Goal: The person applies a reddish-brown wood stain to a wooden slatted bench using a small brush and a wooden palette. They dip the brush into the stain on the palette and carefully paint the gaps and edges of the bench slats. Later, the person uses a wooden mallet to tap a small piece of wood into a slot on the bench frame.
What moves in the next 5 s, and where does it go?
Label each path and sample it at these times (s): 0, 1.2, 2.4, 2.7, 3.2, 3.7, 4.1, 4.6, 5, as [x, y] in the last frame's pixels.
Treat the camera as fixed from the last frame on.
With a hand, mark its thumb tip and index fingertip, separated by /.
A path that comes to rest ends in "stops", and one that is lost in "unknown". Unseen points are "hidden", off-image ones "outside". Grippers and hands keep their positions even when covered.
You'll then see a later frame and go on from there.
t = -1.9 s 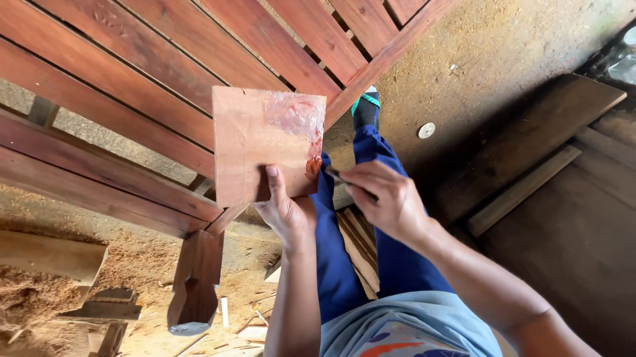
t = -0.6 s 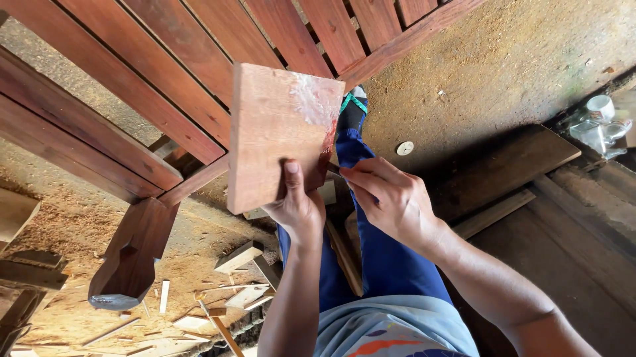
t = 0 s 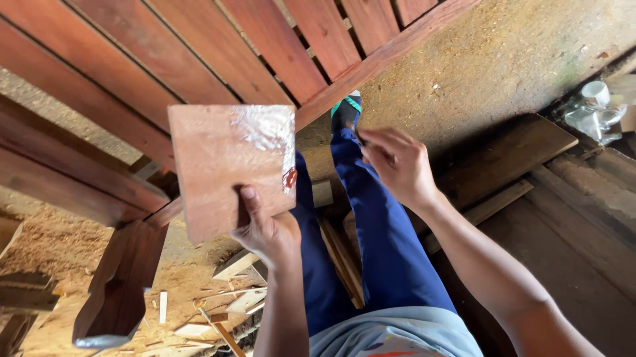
square wooden palette with stain: [235, 167] [237, 167] [295, 207] [367, 179] [377, 126] [396, 113] [396, 118] [392, 123] [391, 124]
small dark-handled applicator tool: [364, 142] [341, 90] [449, 77] [358, 35] [329, 71] [326, 73] [326, 79] [320, 70] [325, 77]
left hand: [257, 187]/[227, 184] [250, 184]/[215, 182] [290, 227]/[287, 212] [370, 194]/[369, 173] [384, 139]/[378, 120] [404, 128]/[393, 117] [405, 133]/[395, 122] [401, 138]/[393, 126] [402, 138]/[391, 129]
right hand: [367, 147]/[357, 133] [347, 103]/[340, 95] [415, 72]/[392, 57] [357, 52]/[346, 71] [338, 87]/[338, 99] [336, 81]/[344, 101] [336, 88]/[343, 102] [330, 81]/[336, 95] [333, 79]/[342, 101]

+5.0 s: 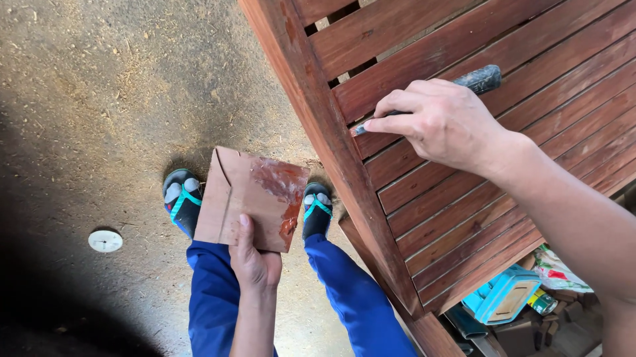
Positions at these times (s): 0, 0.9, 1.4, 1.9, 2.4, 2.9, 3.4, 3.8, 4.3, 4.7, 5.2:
square wooden palette with stain: [251, 199] [251, 198] [252, 197] [254, 197] [253, 197] [251, 198] [244, 197] [230, 226] [78, 266] [115, 253] [204, 248]
small dark-handled applicator tool: [425, 103] [447, 100] [444, 134] [424, 121] [435, 117] [454, 127] [410, 228] [348, 293] [295, 355] outside outside
left hand: [242, 218]/[234, 203] [243, 218]/[232, 204] [246, 216]/[236, 203] [248, 217]/[236, 204] [247, 217]/[235, 205] [245, 218]/[233, 206] [241, 215]/[233, 205] [227, 240]/[219, 229] [34, 297]/[46, 267] [74, 290]/[83, 260] [170, 284]/[172, 255]
right hand: [406, 114]/[371, 125] [410, 116]/[381, 119] [415, 135]/[394, 138] [402, 129]/[375, 140] [408, 128]/[381, 138] [419, 123]/[400, 126] [406, 237]/[397, 217] [351, 303]/[342, 276] outside/[285, 340] outside outside

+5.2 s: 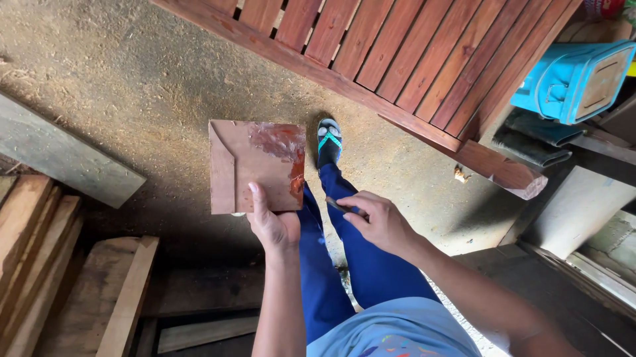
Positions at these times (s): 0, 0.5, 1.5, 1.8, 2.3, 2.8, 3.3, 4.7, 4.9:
square wooden palette with stain: [256, 167] [274, 158] [397, 164] [405, 173] [374, 178] [331, 189] [311, 186] [369, 182] [350, 176]
small dark-handled applicator tool: [346, 208] [363, 210] [459, 193] [486, 204] [448, 211] [402, 216] [388, 221] [467, 177] [456, 152]
left hand: [251, 184]/[248, 177] [272, 172]/[262, 166] [398, 180]/[382, 175] [398, 184]/[389, 178] [371, 190]/[365, 179] [341, 207]/[320, 203] [311, 205]/[301, 196] [369, 197]/[355, 191] [346, 188]/[337, 181]
right hand: [347, 214]/[338, 203] [363, 216]/[356, 205] [460, 196]/[454, 189] [477, 205]/[471, 200] [450, 211]/[445, 210] [399, 215]/[391, 214] [377, 221]/[372, 216] [461, 179]/[447, 175] [445, 147]/[431, 142]

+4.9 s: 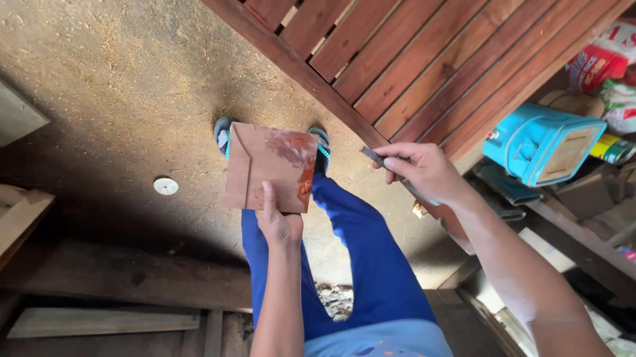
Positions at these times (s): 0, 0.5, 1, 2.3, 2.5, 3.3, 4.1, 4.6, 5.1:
square wooden palette with stain: [271, 169] [287, 147] [355, 96] outside stops
small dark-handled applicator tool: [396, 173] [397, 95] [458, 112] [476, 3] [489, 25] hidden hidden hidden hidden
left hand: [261, 182]/[256, 172] [279, 159]/[278, 151] [342, 115]/[340, 113] [474, 83]/[454, 85] unknown
right hand: [385, 163]/[371, 152] [372, 91]/[362, 87] [464, 100]/[465, 81] [481, 18]/outside [468, 42]/outside outside unknown

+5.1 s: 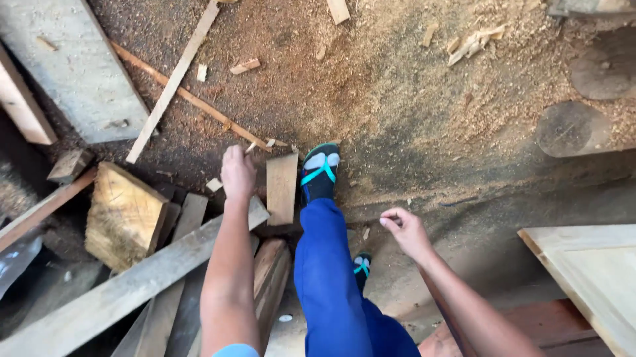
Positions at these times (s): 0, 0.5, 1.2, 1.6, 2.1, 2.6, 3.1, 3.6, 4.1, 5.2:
thin wooden stick: [249, 149] [426, 318] outside outside outside outside outside outside outside hidden
left hand: [248, 156]/[243, 156] outside outside outside outside outside outside outside outside outside
right hand: [383, 221]/[382, 215] outside outside outside outside outside outside outside outside unknown

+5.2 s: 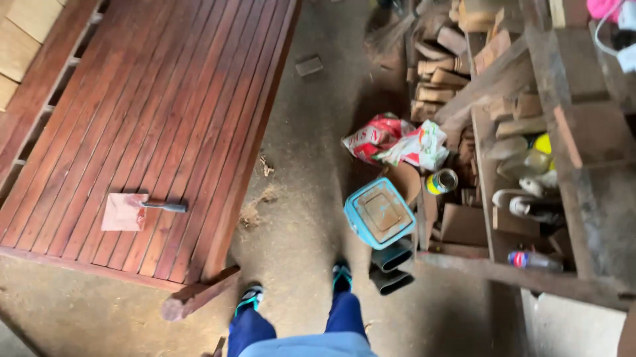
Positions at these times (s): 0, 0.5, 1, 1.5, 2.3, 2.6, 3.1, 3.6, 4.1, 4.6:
thin wooden stick: hidden [240, 354] outside outside [75, 291] [86, 280] [81, 281] [80, 279] [70, 272] [71, 274]
long gray wooden mallet: hidden hidden hidden outside [145, 247] stops
left hand: [221, 332]/[219, 336] outside outside outside [68, 295]/[73, 294] [79, 283]/[84, 279] [78, 283]/[83, 282] [75, 281]/[80, 279] [67, 273]/[73, 271] [68, 277]/[78, 268]

